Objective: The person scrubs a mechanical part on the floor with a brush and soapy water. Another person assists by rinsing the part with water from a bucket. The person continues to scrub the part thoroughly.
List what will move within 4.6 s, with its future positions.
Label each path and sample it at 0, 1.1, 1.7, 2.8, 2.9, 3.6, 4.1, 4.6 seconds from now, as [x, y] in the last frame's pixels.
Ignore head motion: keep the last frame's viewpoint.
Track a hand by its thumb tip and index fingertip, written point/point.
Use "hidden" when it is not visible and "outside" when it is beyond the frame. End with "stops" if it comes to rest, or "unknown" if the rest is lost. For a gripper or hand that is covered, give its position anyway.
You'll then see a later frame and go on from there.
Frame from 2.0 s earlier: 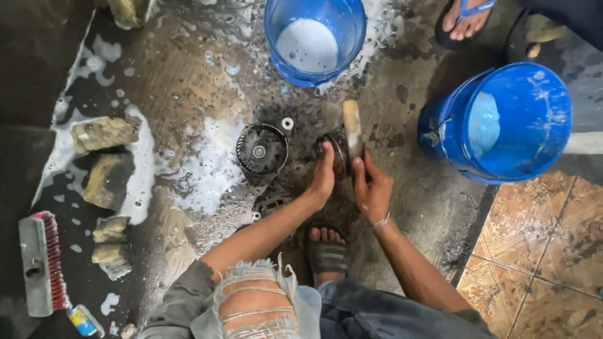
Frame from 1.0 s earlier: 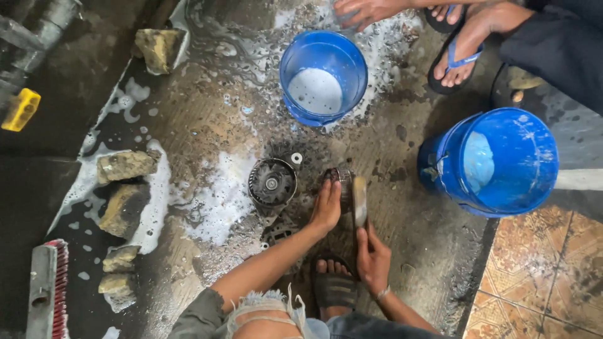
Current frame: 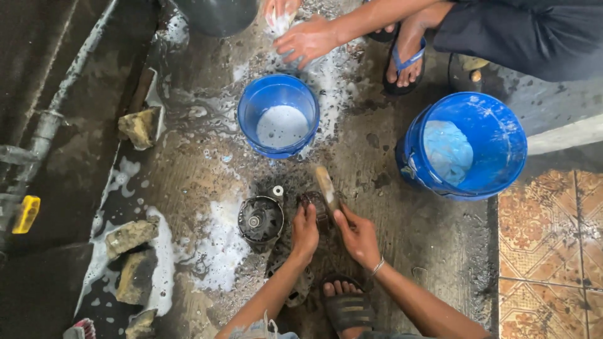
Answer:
wooden-handled wire brush: [333, 206] [335, 205] [341, 246] [339, 226] [344, 244] [326, 211] [335, 234] [328, 227]
left hand: [311, 204]/[301, 205] [317, 203]/[322, 219] [306, 194]/[309, 212] [305, 189]/[305, 198] [307, 193]/[313, 196] [313, 186]/[326, 198] [301, 193]/[311, 198] [304, 196]/[320, 195]
right hand: [336, 215]/[341, 204] [341, 212]/[342, 206] [345, 260]/[347, 244] [343, 235]/[346, 229] [347, 254]/[350, 239] [329, 221]/[332, 211] [338, 248]/[340, 227] [331, 241]/[332, 221]

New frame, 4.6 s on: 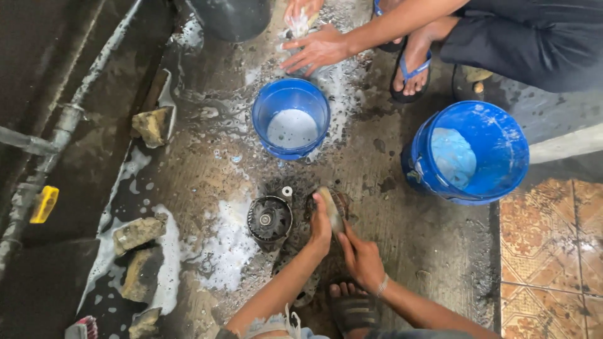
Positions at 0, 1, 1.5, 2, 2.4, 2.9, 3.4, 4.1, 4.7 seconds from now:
wooden-handled wire brush: [338, 226] [333, 209] [335, 234] [335, 249] [339, 245] [343, 243] [342, 213] [348, 252] [342, 207]
left hand: [315, 195]/[329, 197] [318, 188]/[337, 196] [315, 196]/[337, 207] [303, 195]/[330, 197] [319, 193]/[341, 200] [318, 196]/[328, 202] [325, 193]/[341, 205] [306, 195]/[316, 200] [325, 204]/[326, 207]
right hand: [341, 240]/[342, 221] [336, 222]/[339, 206] [335, 249]/[341, 229] [338, 261]/[341, 240] [343, 255]/[344, 239] [350, 254]/[350, 240] [348, 226]/[348, 214] [354, 259]/[354, 247] [347, 204]/[348, 220]

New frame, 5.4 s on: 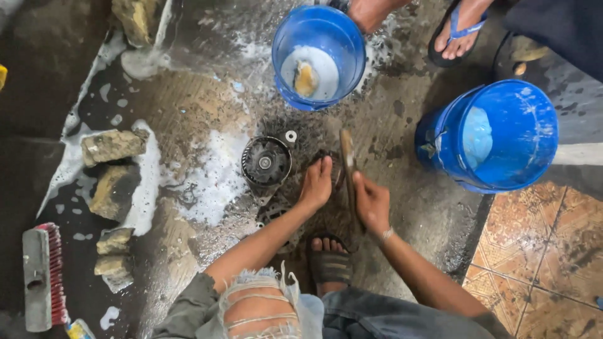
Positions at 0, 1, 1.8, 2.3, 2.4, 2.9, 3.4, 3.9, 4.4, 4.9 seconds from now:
wooden-handled wire brush: [351, 176] [348, 202] [348, 203] [352, 197] [349, 170] [348, 168] [348, 197] [351, 215] [344, 197] [334, 184]
dark ring-shaped stator with copper windings: [327, 171] [325, 173] [327, 172] [328, 170] [329, 171] [333, 172] [331, 168] [338, 171] [341, 173] [333, 169]
left hand: [330, 156]/[326, 160] [326, 156]/[322, 160] [323, 157]/[323, 160] [328, 153]/[325, 156] [330, 155]/[326, 159] [330, 155]/[331, 161] [336, 151]/[344, 161] [319, 149]/[343, 152] [325, 154]/[355, 167] [313, 141]/[343, 148]
right hand: [355, 172]/[355, 194] [352, 205]/[346, 209] [354, 205]/[346, 207] [356, 200]/[353, 199] [354, 169]/[351, 169] [352, 170]/[347, 172] [353, 203]/[351, 202] [353, 224]/[358, 207] [345, 206]/[348, 194] [338, 193]/[340, 177]

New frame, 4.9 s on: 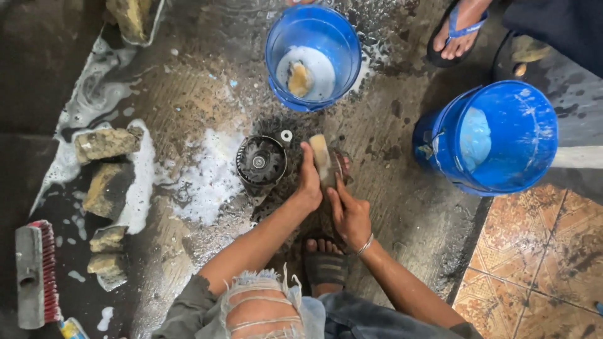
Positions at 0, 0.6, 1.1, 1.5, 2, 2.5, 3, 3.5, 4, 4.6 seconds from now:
wooden-handled wire brush: [330, 185] [333, 220] [336, 182] [336, 194] [331, 192] [337, 176] [333, 198] [337, 216] [344, 185] [343, 182]
dark ring-shaped stator with copper windings: [329, 169] [326, 167] [328, 172] [333, 184] [327, 186] [330, 178] [324, 178] [325, 177] [330, 170] [319, 166]
left hand: [308, 140]/[339, 148] [311, 149]/[344, 159] [326, 161]/[341, 174] [323, 158]/[331, 162] [322, 161]/[324, 159] [330, 160]/[317, 163] [315, 151]/[321, 152] [305, 155]/[312, 157] [321, 152]/[311, 160] [317, 157]/[314, 159]
right hand: [333, 193]/[335, 177] [335, 226]/[339, 211] [339, 193]/[348, 177] [338, 204]/[341, 187] [336, 200]/[336, 183] [339, 177]/[341, 164] [339, 209]/[339, 196] [339, 227]/[344, 207] [345, 192]/[351, 184] [347, 188]/[350, 179]

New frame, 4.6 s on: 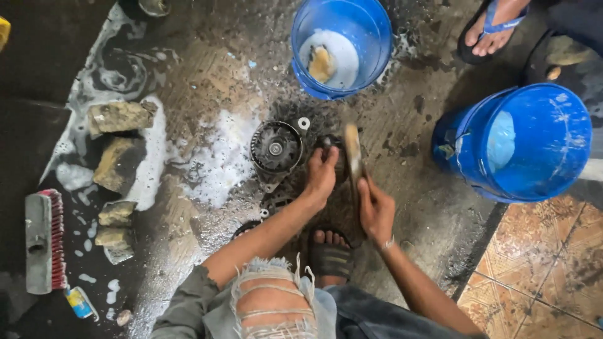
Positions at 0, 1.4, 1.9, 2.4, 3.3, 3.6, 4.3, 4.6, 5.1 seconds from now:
wooden-handled wire brush: [357, 175] [352, 193] [365, 172] [357, 155] [359, 162] [356, 164] [351, 213] [346, 189] [355, 215]
dark ring-shaped stator with copper windings: [334, 156] [336, 156] [337, 160] [335, 161] [335, 163] [336, 166] [343, 172] stops
left hand: [333, 148]/[329, 149] [337, 142]/[328, 148] [342, 157]/[342, 164] [341, 155]/[339, 161] [337, 151]/[342, 171] [341, 158]/[346, 163] [327, 145]/[359, 159] [330, 142]/[358, 154] [332, 142]/[340, 150]
right hand: [361, 182]/[364, 173] [357, 201]/[359, 193] [369, 171]/[368, 166] [363, 153]/[359, 153] [367, 161]/[361, 160] [363, 160]/[357, 161] [352, 214]/[354, 204] [351, 193]/[354, 181] [359, 218]/[360, 203]

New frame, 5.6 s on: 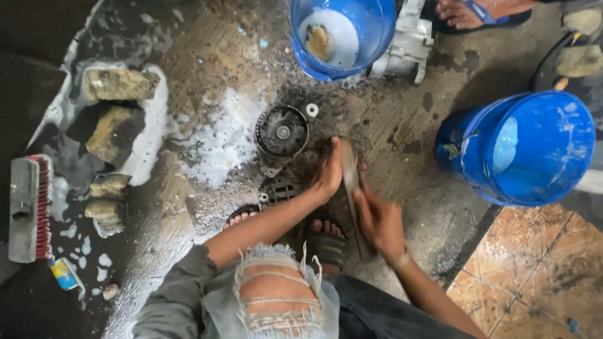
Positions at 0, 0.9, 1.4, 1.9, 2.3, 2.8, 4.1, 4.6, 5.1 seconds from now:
wooden-handled wire brush: [355, 195] [346, 184] [352, 157] [363, 157] [359, 201] [386, 182] [350, 207] [385, 176] [387, 177]
dark ring-shaped stator with copper windings: [343, 160] [346, 149] [342, 156] [332, 159] [337, 182] [331, 182] [332, 192] [324, 194] [331, 187]
left hand: [340, 134]/[347, 141] [331, 119]/[354, 136] [339, 134]/[339, 142] [332, 141]/[337, 151] [349, 168]/[358, 176] [338, 168]/[343, 181] [355, 168]/[340, 177] [337, 165]/[342, 183] [339, 167]/[324, 196]
right hand: [355, 190]/[355, 189] [349, 192]/[352, 180] [357, 163]/[359, 153] [370, 160]/[368, 154] [357, 199]/[370, 188] [379, 179]/[394, 163] [337, 209]/[346, 190] [384, 171]/[396, 157] [389, 169]/[398, 158]

